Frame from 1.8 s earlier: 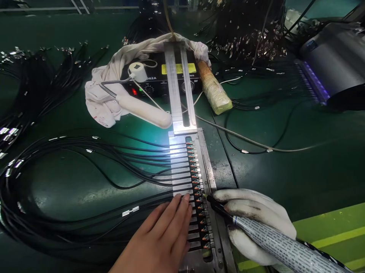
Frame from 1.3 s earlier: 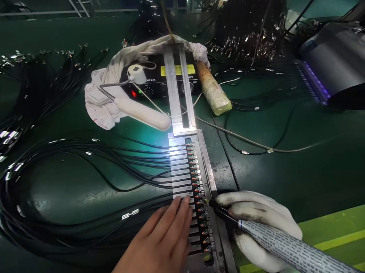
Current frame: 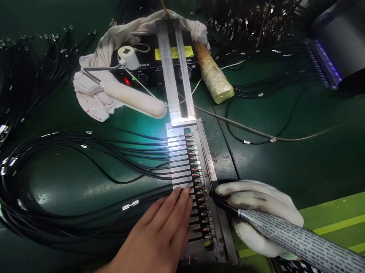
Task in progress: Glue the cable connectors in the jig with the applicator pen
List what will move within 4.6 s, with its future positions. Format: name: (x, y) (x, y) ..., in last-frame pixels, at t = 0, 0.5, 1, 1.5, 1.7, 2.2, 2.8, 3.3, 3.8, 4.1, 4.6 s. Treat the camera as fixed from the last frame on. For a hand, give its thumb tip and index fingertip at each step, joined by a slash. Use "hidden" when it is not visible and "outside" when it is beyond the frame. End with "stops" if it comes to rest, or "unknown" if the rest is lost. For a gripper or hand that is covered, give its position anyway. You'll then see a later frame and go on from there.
glue applicator pen with printed grey barrel: (282, 234) (280, 233) (280, 230) (278, 226) (278, 227) (278, 231) (278, 228) (285, 233) (289, 254) stops
left hand: (192, 232)/(195, 205) (190, 229)/(194, 204) (191, 233)/(195, 205) (191, 233)/(195, 204) (191, 231)/(194, 205) (192, 231)/(195, 204) (191, 230)/(194, 204) (192, 231)/(195, 204) (194, 241)/(198, 215) stops
right hand: (234, 220)/(230, 206) (233, 219)/(229, 207) (232, 220)/(228, 203) (230, 216)/(228, 200) (230, 216)/(228, 200) (234, 217)/(231, 207) (234, 218)/(230, 203) (238, 220)/(235, 204) (232, 232)/(229, 216) (236, 230)/(231, 218) (237, 229)/(232, 218)

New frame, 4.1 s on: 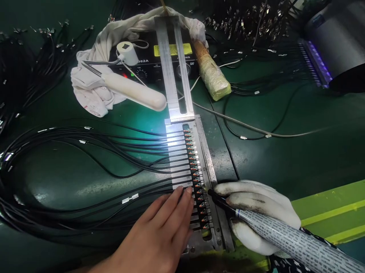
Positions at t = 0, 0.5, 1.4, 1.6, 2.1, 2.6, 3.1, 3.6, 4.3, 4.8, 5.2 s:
glue applicator pen with printed grey barrel: (280, 234) (280, 235) (279, 233) (278, 231) (276, 226) (276, 225) (276, 226) (279, 230) (287, 249) (287, 248) (287, 246)
left hand: (192, 229)/(197, 205) (191, 230)/(196, 204) (192, 228)/(196, 204) (192, 227)/(196, 203) (190, 230)/(197, 206) (190, 228)/(195, 204) (189, 229)/(196, 204) (188, 228)/(196, 205) (194, 239)/(200, 213) (192, 237)/(200, 211) (190, 237)/(200, 212)
right hand: (232, 217)/(228, 205) (233, 216)/(228, 206) (235, 216)/(230, 207) (234, 215)/(230, 206) (233, 212)/(228, 202) (231, 213)/(227, 200) (230, 215)/(227, 200) (231, 217)/(229, 202) (235, 227)/(231, 215) stops

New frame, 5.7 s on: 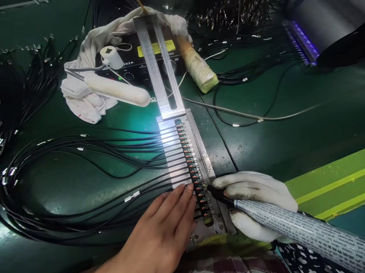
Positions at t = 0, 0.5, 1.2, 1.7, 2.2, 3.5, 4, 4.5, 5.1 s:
glue applicator pen with printed grey barrel: (280, 221) (279, 218) (277, 216) (280, 221) (278, 217) (283, 220) (285, 224) (298, 237) (287, 236)
left hand: (191, 223)/(199, 200) (191, 223)/(198, 202) (191, 223)/(198, 201) (192, 226)/(199, 202) (191, 224)/(198, 200) (194, 227)/(198, 203) (195, 227)/(197, 204) (197, 236)/(202, 211) (197, 237)/(201, 212)
right hand: (231, 209)/(226, 198) (231, 209)/(225, 196) (229, 205)/(223, 193) (232, 211)/(226, 197) (230, 209)/(224, 196) (228, 208)/(224, 194) (230, 211)/(225, 198) (237, 220)/(234, 206) (231, 219)/(227, 207)

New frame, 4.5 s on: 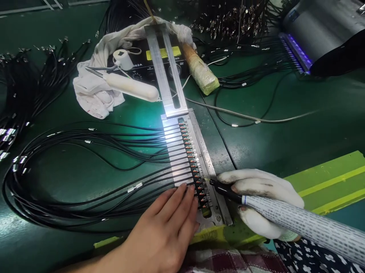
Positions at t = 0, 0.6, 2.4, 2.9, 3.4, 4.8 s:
glue applicator pen with printed grey barrel: (286, 216) (277, 217) hidden hidden (285, 219) (267, 209)

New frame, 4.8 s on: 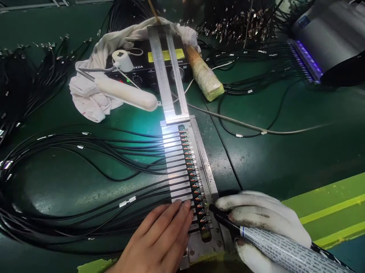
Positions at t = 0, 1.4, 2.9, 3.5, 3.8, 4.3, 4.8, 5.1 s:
glue applicator pen with printed grey barrel: (281, 250) (287, 254) (288, 256) outside outside outside outside outside
left hand: (183, 239)/(194, 221) (185, 235)/(196, 219) (185, 237)/(195, 219) (188, 252)/(199, 230) (188, 255)/(197, 232) (188, 253)/(197, 232) (187, 251)/(196, 230) (186, 256)/(197, 233)
right hand: (237, 229)/(230, 222) (239, 232)/(232, 222) (239, 231)/(231, 223) (255, 253)/(249, 243) (242, 246)/(234, 237) (242, 246)/(235, 237) (245, 244)/(237, 239) (244, 243)/(237, 237)

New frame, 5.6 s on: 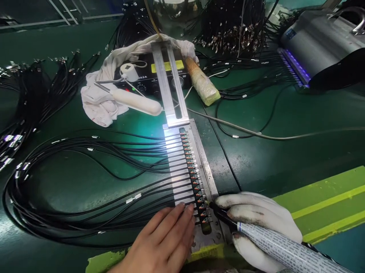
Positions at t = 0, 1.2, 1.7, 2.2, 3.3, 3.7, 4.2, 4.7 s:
glue applicator pen with printed grey barrel: (279, 247) outside (295, 268) (294, 266) (291, 265) (289, 261) (297, 270) (293, 265)
left hand: (189, 244)/(198, 226) (194, 249)/(201, 229) (189, 254)/(200, 233) stops
right hand: (238, 229)/(229, 219) (252, 247)/(245, 238) (240, 241)/(234, 232) (240, 242)/(234, 231) (241, 239)/(233, 231) (240, 239)/(233, 229) (241, 243)/(234, 233) (241, 241)/(233, 230)

